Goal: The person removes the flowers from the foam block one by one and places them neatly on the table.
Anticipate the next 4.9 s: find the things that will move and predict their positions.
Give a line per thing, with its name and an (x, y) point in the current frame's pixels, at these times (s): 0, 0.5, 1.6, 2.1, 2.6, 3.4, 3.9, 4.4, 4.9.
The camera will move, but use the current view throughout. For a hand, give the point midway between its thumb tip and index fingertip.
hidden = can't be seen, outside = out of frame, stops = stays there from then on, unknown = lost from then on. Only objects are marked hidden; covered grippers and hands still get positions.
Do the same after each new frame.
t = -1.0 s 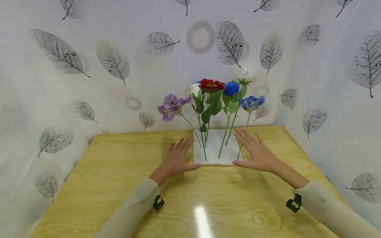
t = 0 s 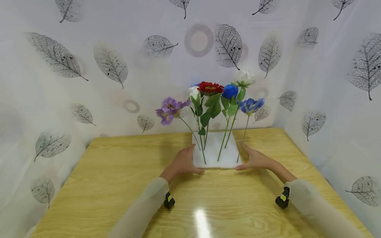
white foam block: (216, 149) (216, 150) (182, 153) (159, 154) (148, 154) stops
light blue open-petal flower: (251, 106) (251, 106) (213, 107) (188, 108) (176, 108) stops
deep blue rose: (230, 93) (230, 92) (194, 95) (168, 96) (156, 96) stops
large white rose: (244, 79) (244, 79) (211, 82) (186, 83) (177, 83) stops
left hand: (199, 157) (196, 158) (161, 162) (138, 165) (127, 163) (130, 159) stops
right hand: (239, 154) (234, 156) (201, 158) (179, 159) (168, 158) (169, 155) (173, 145) (172, 146) (170, 148)

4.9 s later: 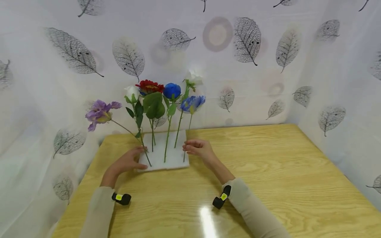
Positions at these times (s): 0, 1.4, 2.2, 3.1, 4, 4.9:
light blue open-petal flower: (193, 104) (199, 97) (217, 101) (202, 124) (198, 129) (198, 129)
right hand: (185, 145) (190, 140) (208, 142) (203, 158) (201, 161) (201, 160)

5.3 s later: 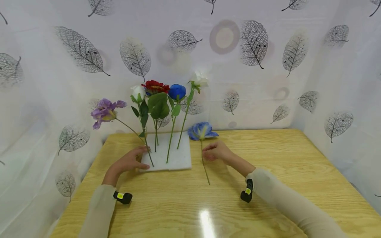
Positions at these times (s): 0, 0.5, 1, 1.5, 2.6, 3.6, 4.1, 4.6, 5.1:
deep blue rose: (177, 93) (177, 93) (177, 93) (177, 93) (176, 92) (175, 92) (175, 91) (177, 91) (182, 86)
right hand: (202, 153) (185, 143) (172, 144) (170, 147) (168, 150) (167, 149) (167, 149) (167, 148) (170, 144)

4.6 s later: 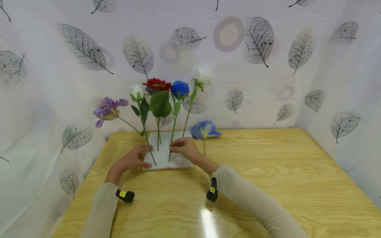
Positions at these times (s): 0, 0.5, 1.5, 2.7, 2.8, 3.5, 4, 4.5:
deep blue rose: (180, 89) (185, 84) (211, 78) (231, 106) (230, 108) (220, 118) (216, 124) (216, 126)
right hand: (170, 147) (173, 143) (199, 143) (226, 159) (226, 160) (224, 165) (222, 168) (220, 170)

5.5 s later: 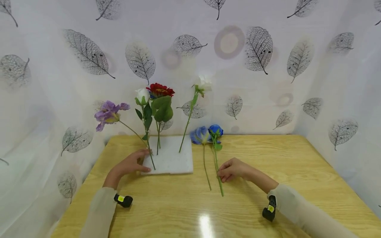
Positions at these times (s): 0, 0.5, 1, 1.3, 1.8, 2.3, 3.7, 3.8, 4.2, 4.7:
right hand: (219, 175) (219, 158) (202, 141) (196, 135) (189, 130) (185, 132) (182, 134) (182, 134) (181, 132) (181, 131)

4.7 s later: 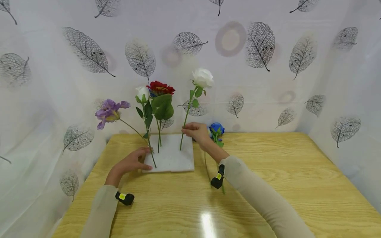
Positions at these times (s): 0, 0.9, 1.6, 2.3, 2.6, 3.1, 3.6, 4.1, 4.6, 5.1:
large white rose: (202, 79) (219, 84) (230, 93) (234, 108) (233, 114) (230, 122) (229, 126) stops
right hand: (182, 129) (201, 137) (224, 144) (235, 155) (234, 159) (232, 163) (232, 166) (232, 167) (233, 164) (231, 156)

